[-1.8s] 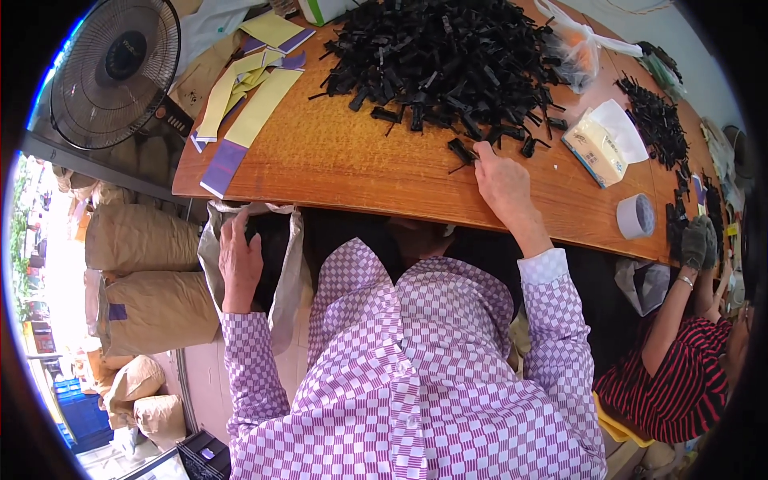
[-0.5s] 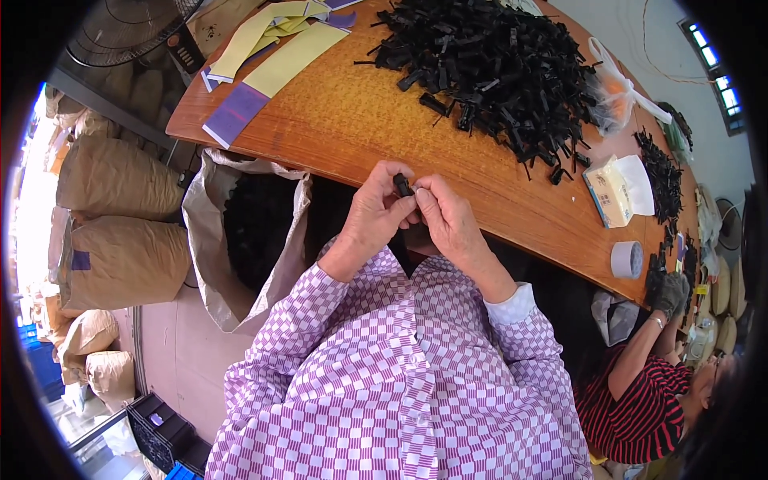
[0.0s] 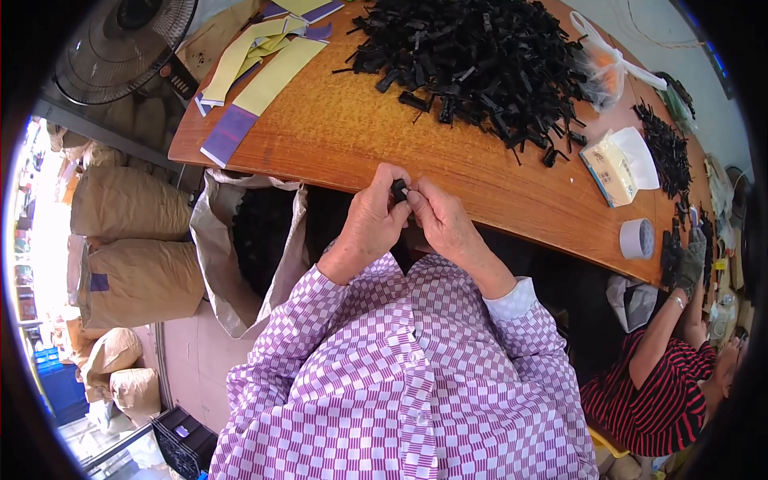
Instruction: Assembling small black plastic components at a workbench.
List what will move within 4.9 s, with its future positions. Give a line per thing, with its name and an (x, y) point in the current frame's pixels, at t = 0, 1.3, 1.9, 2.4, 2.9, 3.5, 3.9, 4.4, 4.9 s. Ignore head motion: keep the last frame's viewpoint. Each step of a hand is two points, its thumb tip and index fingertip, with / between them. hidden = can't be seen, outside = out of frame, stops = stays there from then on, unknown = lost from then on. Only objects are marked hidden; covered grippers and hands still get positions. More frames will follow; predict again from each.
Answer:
small black plastic component: (398, 191) (399, 204) (400, 206) (402, 196) (408, 194) (346, 196) hidden hidden hidden
small black plastic component: hidden hidden hidden hidden hidden hidden hidden (463, 116) (412, 163)
small metal blade tool: (407, 192) (435, 182) (424, 187) (410, 194) (413, 195) hidden hidden hidden hidden
left hand: (408, 203)/(404, 182) (398, 201)/(415, 178) (404, 215)/(415, 190) (400, 206)/(408, 180) (408, 202)/(415, 179) (343, 207)/(347, 180) (258, 213)/(253, 191) (371, 187)/(371, 158) (396, 175)/(402, 161)
right hand: (410, 195)/(413, 198) (422, 192)/(417, 191) (406, 200)/(401, 198) (418, 195)/(400, 195) (419, 195)/(401, 191) (427, 190)/(428, 171) (500, 133)/(510, 127) (476, 130)/(483, 122) (414, 173)/(417, 159)

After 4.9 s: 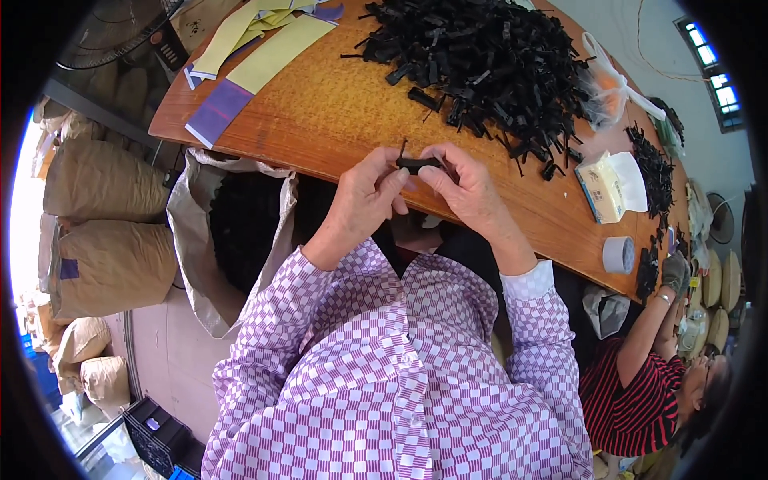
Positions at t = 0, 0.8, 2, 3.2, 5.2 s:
small black plastic component: (419, 163) (423, 229) (403, 209) (392, 217) (400, 219)
left hand: (402, 174)/(407, 160) (412, 227)/(415, 218) (410, 227)/(406, 196) (392, 226)/(394, 203) (393, 215)/(404, 192)
right hand: (420, 174)/(424, 160) (430, 224)/(422, 229) (417, 218)/(407, 215) (406, 223)/(399, 226) (422, 215)/(413, 217)

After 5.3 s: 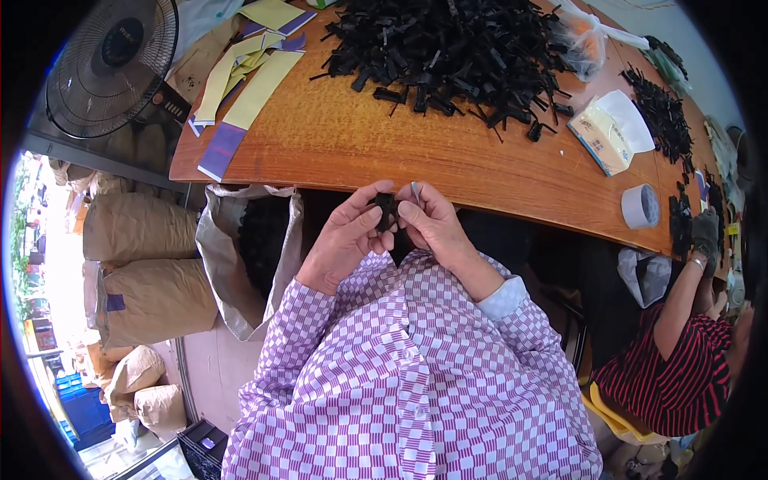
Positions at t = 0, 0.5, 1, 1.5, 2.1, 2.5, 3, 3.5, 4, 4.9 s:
small black plastic component: (384, 210) (388, 215) (370, 196) (365, 196) (363, 200) (358, 200) hidden hidden hidden hidden
small black plastic component: (496, 118) (496, 118) (496, 118) (496, 118) (496, 118) (496, 118) (496, 118) (496, 118) (513, 121) (400, 207)
small metal blade tool: (416, 192) (410, 195) (376, 195) (368, 198) (368, 200) (362, 200) (473, 119) (520, 98) hidden hidden
left hand: (376, 208)/(388, 186) (392, 225)/(400, 196) (370, 207)/(371, 184) (365, 208)/(365, 184) (365, 209)/(363, 187) (354, 209)/(353, 186) (263, 217)/(252, 196) (286, 223)/(279, 204) (290, 223)/(286, 203) (412, 220)/(404, 189)
right hand: (403, 200)/(397, 204) (395, 208)/(389, 205) (382, 194)/(369, 199) (372, 197)/(363, 200) (372, 200)/(359, 194) (368, 204)/(355, 199) (466, 129)/(470, 116) (512, 104)/(514, 97) (510, 133)/(521, 132) (415, 233)/(418, 233)

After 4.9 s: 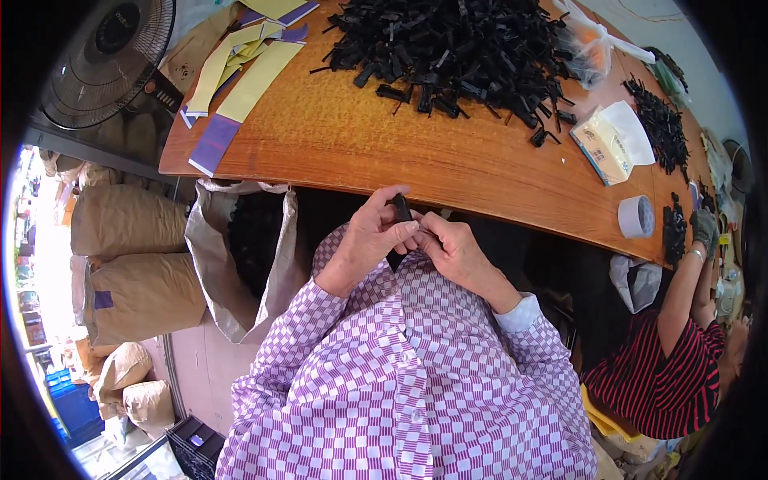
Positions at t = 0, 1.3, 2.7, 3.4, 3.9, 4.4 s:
small black plastic component: (401, 209) (402, 222) (398, 220) (379, 207) (399, 228) (404, 229)
left hand: (413, 224)/(405, 190) (405, 231)/(401, 210) (406, 226)/(400, 206) (382, 210)/(381, 192) (397, 229)/(410, 205) (407, 236)/(416, 210)
right hand: (415, 237)/(419, 236) (407, 221)/(408, 228) (407, 221)/(406, 227) (413, 217)/(407, 215) stops

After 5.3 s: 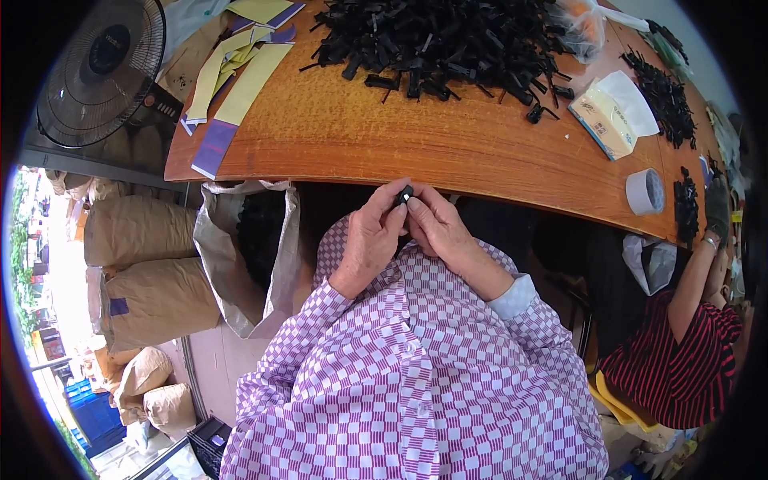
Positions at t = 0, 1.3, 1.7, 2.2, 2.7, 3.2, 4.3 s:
small black plastic component: (534, 114) (516, 123) (400, 153) (398, 184) (407, 197) (400, 208) (387, 200)
small metal blade tool: (407, 198) hidden hidden hidden hidden hidden (424, 195)
left hand: (402, 207)/(406, 181) (285, 189)/(280, 165) (402, 203)/(387, 139) (405, 211)/(397, 163) (411, 213)/(410, 178) (406, 220)/(404, 201) (384, 197)/(387, 180)
right hand: (412, 199)/(398, 194) (518, 129)/(520, 115) (404, 159)/(408, 148) (394, 185)/(392, 185) (430, 193)/(417, 198) (411, 212)/(408, 216) (416, 205)/(410, 208)

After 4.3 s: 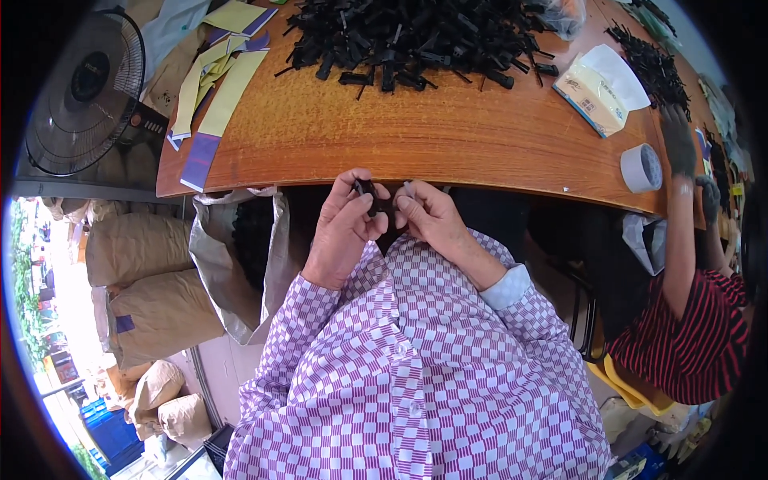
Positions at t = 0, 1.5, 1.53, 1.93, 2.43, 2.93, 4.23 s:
small black plastic component: (367, 197) (392, 210) (392, 209) (373, 193) (378, 193) (371, 191) hidden
small metal blade tool: (408, 188) (402, 188) (401, 188) (375, 198) (379, 195) (373, 192) hidden
left hand: (366, 193)/(368, 176) (396, 221)/(398, 194) (395, 221)/(396, 194) (371, 206)/(372, 178) (376, 206)/(378, 179) (373, 204)/(371, 182) (267, 252)/(254, 243)
right hand: (400, 199)/(396, 202) (393, 197)/(392, 203) (392, 196)/(391, 202) (381, 196)/(369, 197) (383, 199)/(372, 200) (374, 194)/(364, 194) (390, 144)/(390, 141)

